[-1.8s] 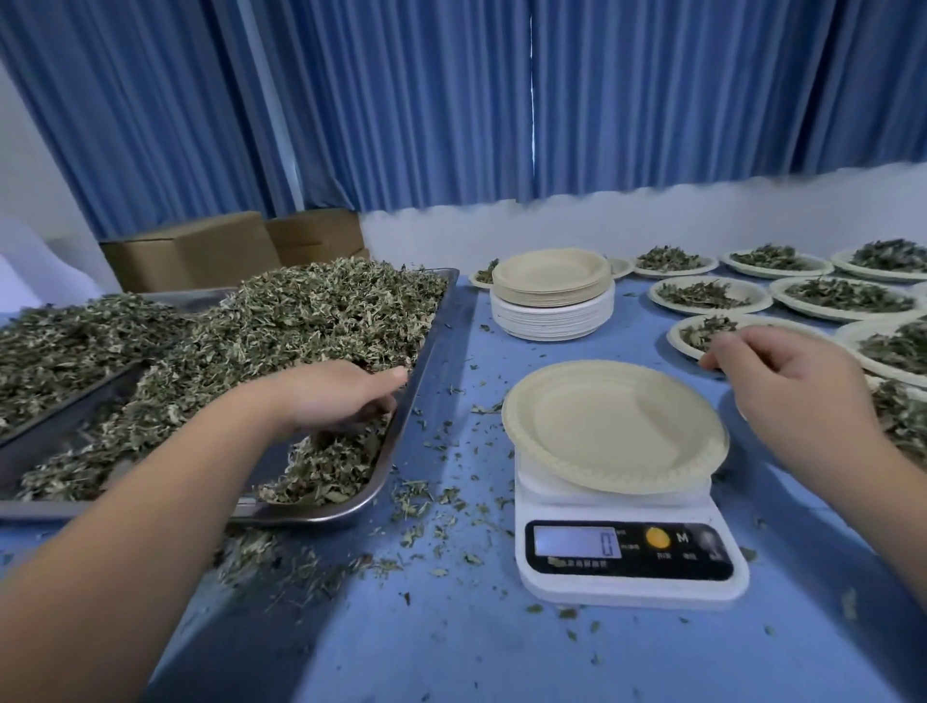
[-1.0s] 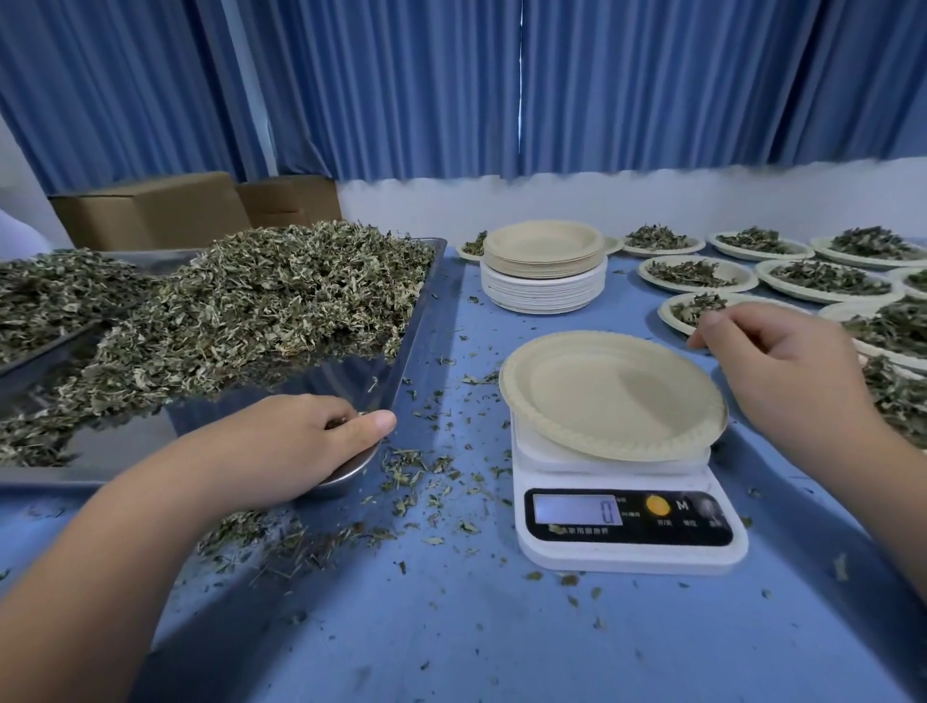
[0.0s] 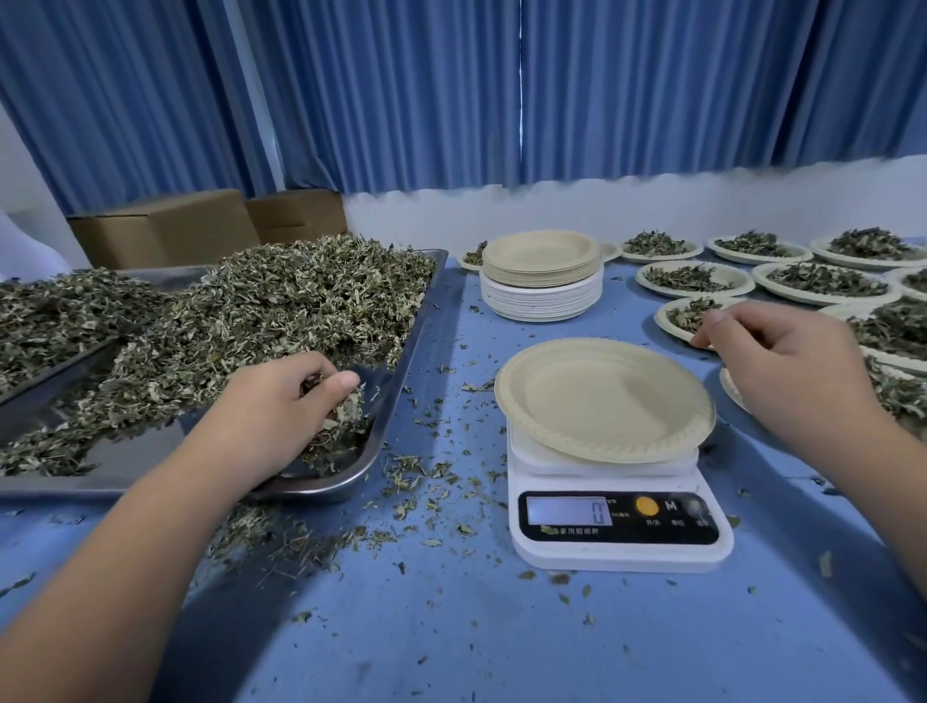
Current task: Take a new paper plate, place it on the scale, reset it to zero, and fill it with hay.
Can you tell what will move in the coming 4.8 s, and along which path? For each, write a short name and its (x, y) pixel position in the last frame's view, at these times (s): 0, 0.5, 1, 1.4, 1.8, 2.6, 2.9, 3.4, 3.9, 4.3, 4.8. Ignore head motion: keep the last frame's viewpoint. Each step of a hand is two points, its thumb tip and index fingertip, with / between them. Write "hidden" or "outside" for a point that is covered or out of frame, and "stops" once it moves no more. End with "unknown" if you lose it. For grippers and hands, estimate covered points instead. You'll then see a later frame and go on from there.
handful of hay: (330, 420) (330, 421) (408, 310) (616, 374) (590, 389) stops
handful of hay: hidden hidden hidden hidden hidden hidden hidden hidden (333, 437) (336, 414) hidden
left hand: (350, 370)/(343, 394) (356, 361)/(344, 385) (414, 229)/(427, 275) (659, 324)/(634, 344) (630, 315)/(617, 295) (401, 367)/(371, 434) (342, 310)/(333, 326) (371, 366)/(372, 356) (345, 338)/(313, 339) (377, 349)/(368, 356) (397, 380)/(361, 445)
right hand: (712, 312)/(693, 343) (710, 315)/(691, 348) (710, 311)/(694, 345) (719, 313)/(702, 345) (720, 314)/(705, 346) (715, 315)/(698, 350) (710, 316)/(695, 350) (695, 324)/(682, 357) stops

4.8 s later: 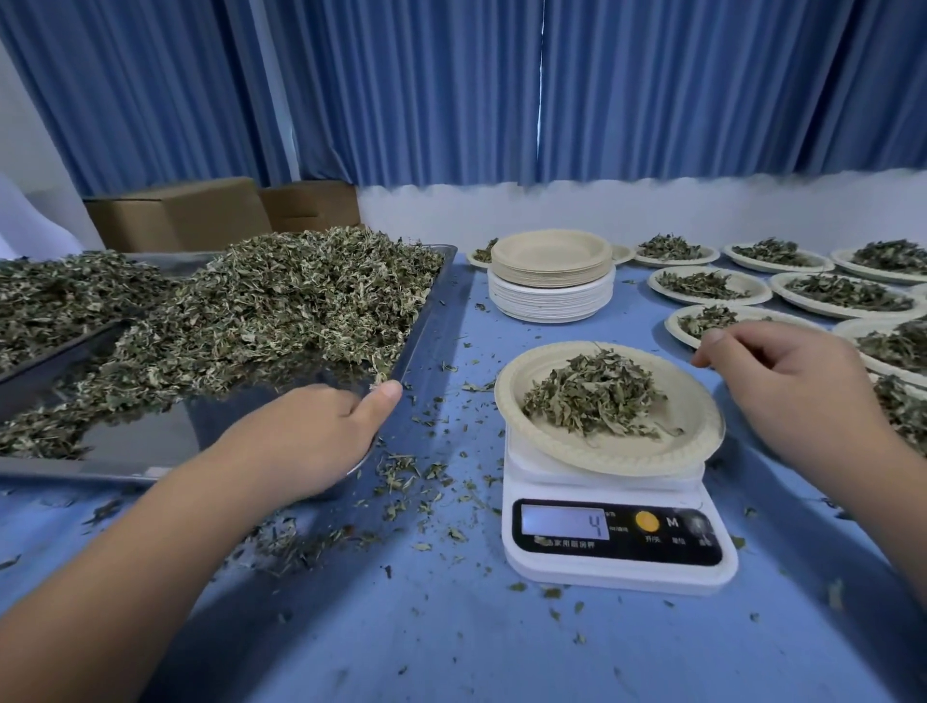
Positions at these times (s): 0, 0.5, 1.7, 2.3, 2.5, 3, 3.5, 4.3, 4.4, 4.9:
handful of hay: hidden hidden (401, 326) (570, 373) (577, 378) hidden hidden hidden hidden hidden
left hand: (396, 378)/(357, 442) (401, 411)/(337, 456) (452, 226)/(418, 283) (652, 278)/(586, 328) (639, 249)/(612, 299) (614, 265)/(610, 306) (463, 342)/(472, 351) (627, 360)/(646, 321) (637, 379)/(654, 337) (632, 329)/(649, 317)
right hand: (709, 332)/(693, 365) (715, 332)/(699, 368) (708, 334)/(696, 372) (720, 327)/(708, 367) (723, 324)/(714, 368) (725, 327)/(711, 368) (718, 338)/(709, 369) (714, 332)/(704, 362) (713, 331)/(701, 359) (725, 332)/(716, 366)

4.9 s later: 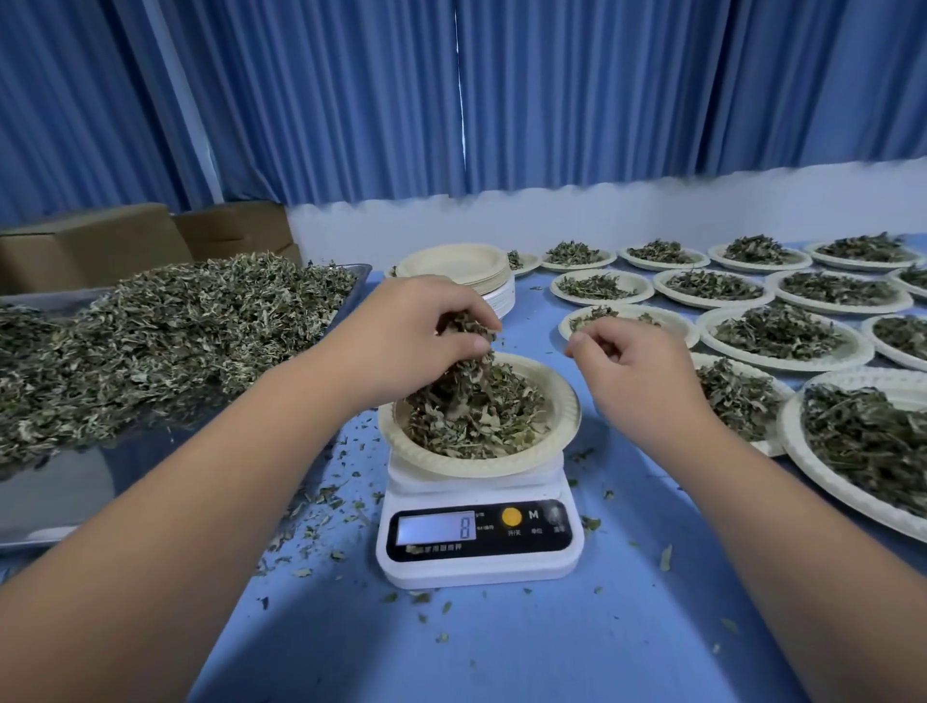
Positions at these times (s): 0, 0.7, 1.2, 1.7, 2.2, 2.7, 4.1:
pinch of hay: (463, 336) (445, 343) (432, 354) (441, 358) (354, 322) hidden hidden
left hand: (489, 339)/(502, 328) (441, 339)/(467, 314) (437, 361)/(459, 353) (455, 360)/(462, 344) (356, 326)/(360, 311) (247, 364)/(267, 358) (234, 430)/(276, 417)

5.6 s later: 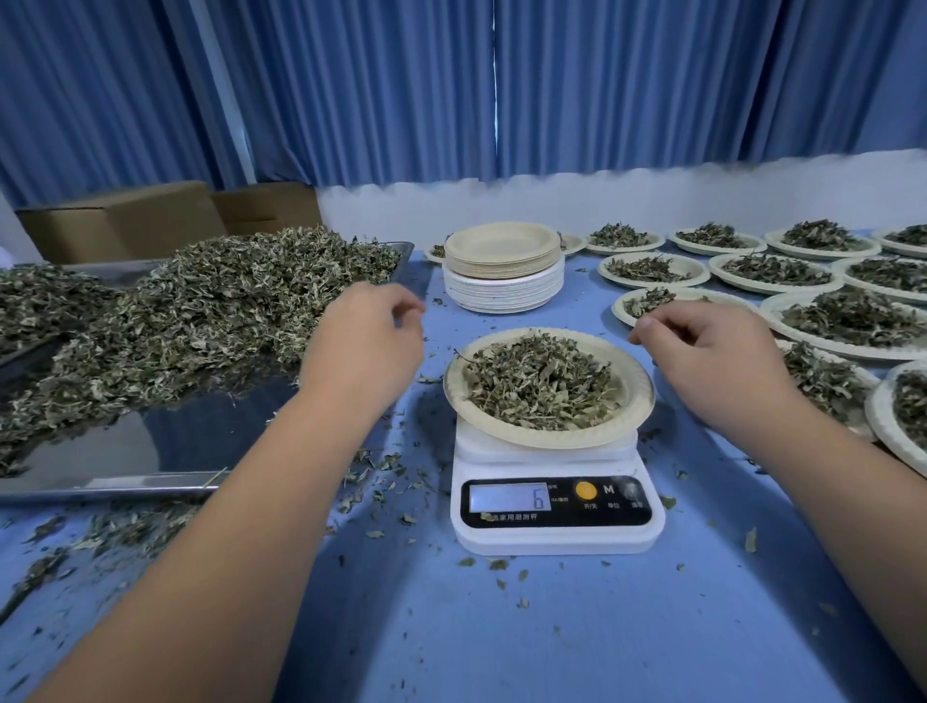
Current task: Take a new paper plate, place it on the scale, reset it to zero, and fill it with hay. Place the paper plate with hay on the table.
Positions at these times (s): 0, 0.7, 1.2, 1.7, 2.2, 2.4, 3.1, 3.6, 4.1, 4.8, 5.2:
beige paper plate: (549, 388) (549, 388) (549, 388) (547, 365) (604, 322) (690, 279) (826, 320) (816, 329) stops
beige paper plate: (503, 242) (503, 242) (503, 242) (503, 242) (503, 242) (503, 242) (503, 242) (503, 242) (503, 242) (482, 241) (479, 239)
left hand: (405, 303)/(423, 304) (285, 409)/(284, 425) (446, 332)/(423, 365) (460, 343)/(469, 354) (465, 300)/(479, 308) (449, 309)/(463, 319) (446, 324)/(453, 329) (447, 325)/(457, 334) (381, 310)/(374, 350) (373, 340)/(361, 368) (370, 343)/(360, 369)
right hand: (644, 318)/(639, 348) (643, 316)/(634, 346) (636, 326)/(657, 370) (640, 326)/(628, 354) (700, 313)/(684, 329) (790, 276)/(782, 293) outside outside (699, 224)/(701, 242) (502, 250)/(508, 273) (501, 251)/(493, 262)

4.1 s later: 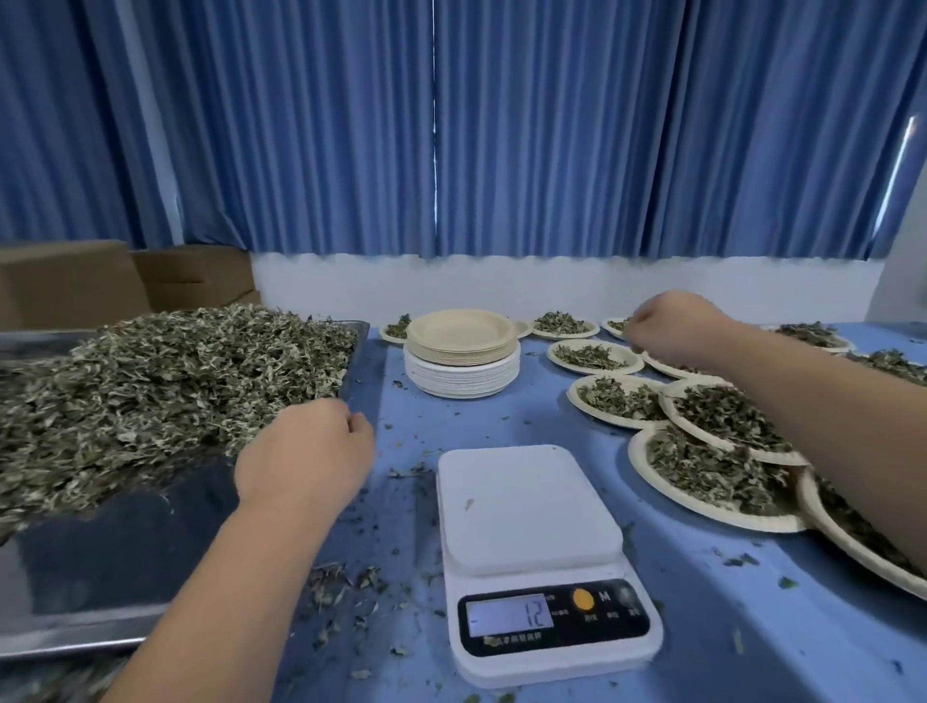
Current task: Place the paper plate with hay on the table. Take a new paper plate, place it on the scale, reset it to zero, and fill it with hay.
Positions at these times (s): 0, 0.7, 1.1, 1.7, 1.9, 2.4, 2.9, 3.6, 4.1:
beige paper plate: (461, 330) (437, 332) (432, 329) (453, 353) (478, 416) (509, 481) (522, 484) stops
left hand: (349, 408)/(341, 451) (335, 437)/(324, 470) (332, 440)/(322, 471) (331, 437)/(321, 468) (328, 439)/(322, 470) (330, 441)/(323, 479) (257, 358)/(282, 371) (294, 352)/(280, 403) (328, 380)/(291, 445)
right hand: (633, 330)/(635, 344) (459, 341)/(465, 362) (458, 341)/(449, 352) (489, 389)/(474, 385) (529, 460)/(505, 455) (562, 534)/(543, 529) (601, 419)/(594, 452) (617, 412)/(616, 458) (604, 413)/(602, 458)

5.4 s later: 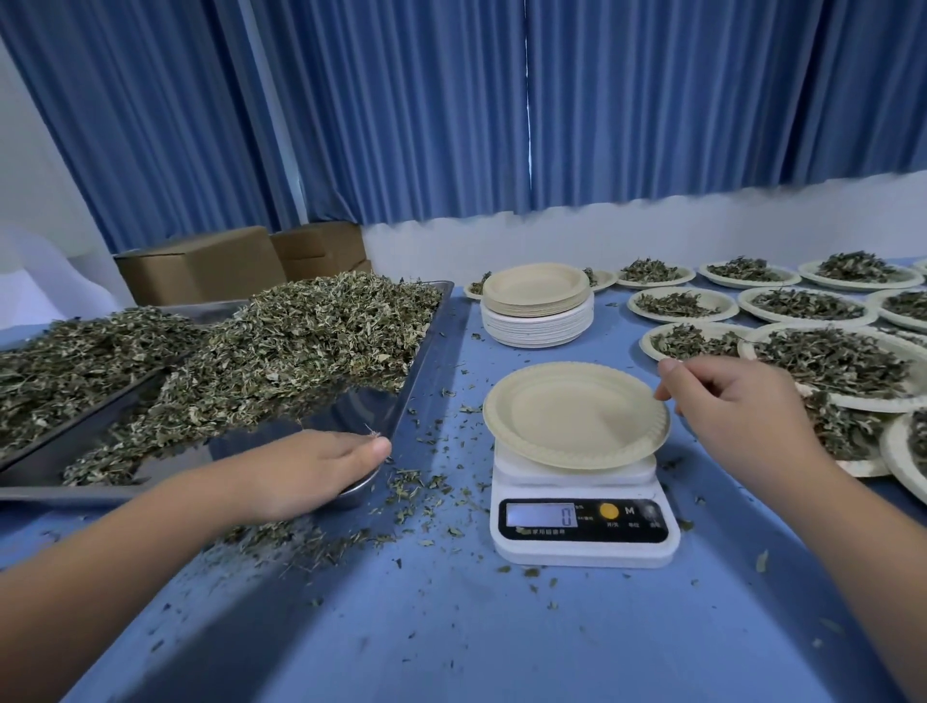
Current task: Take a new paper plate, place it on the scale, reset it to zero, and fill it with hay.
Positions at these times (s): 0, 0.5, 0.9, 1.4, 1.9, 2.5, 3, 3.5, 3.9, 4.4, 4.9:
handful of hay: hidden (342, 467) (342, 436) (563, 378) (553, 420) stops
handful of hay: hidden hidden hidden hidden hidden hidden (379, 391) (375, 385) (366, 366) (498, 315) (568, 391)
left hand: (389, 444)/(395, 434) (375, 462)/(361, 487) (384, 413)/(366, 441) (595, 370)/(577, 374) (441, 302)/(454, 301) (410, 376)/(423, 344) (380, 387)/(400, 379) (373, 376)/(387, 369) (365, 347)/(369, 350) (497, 293)/(503, 306) (587, 345)/(597, 334)

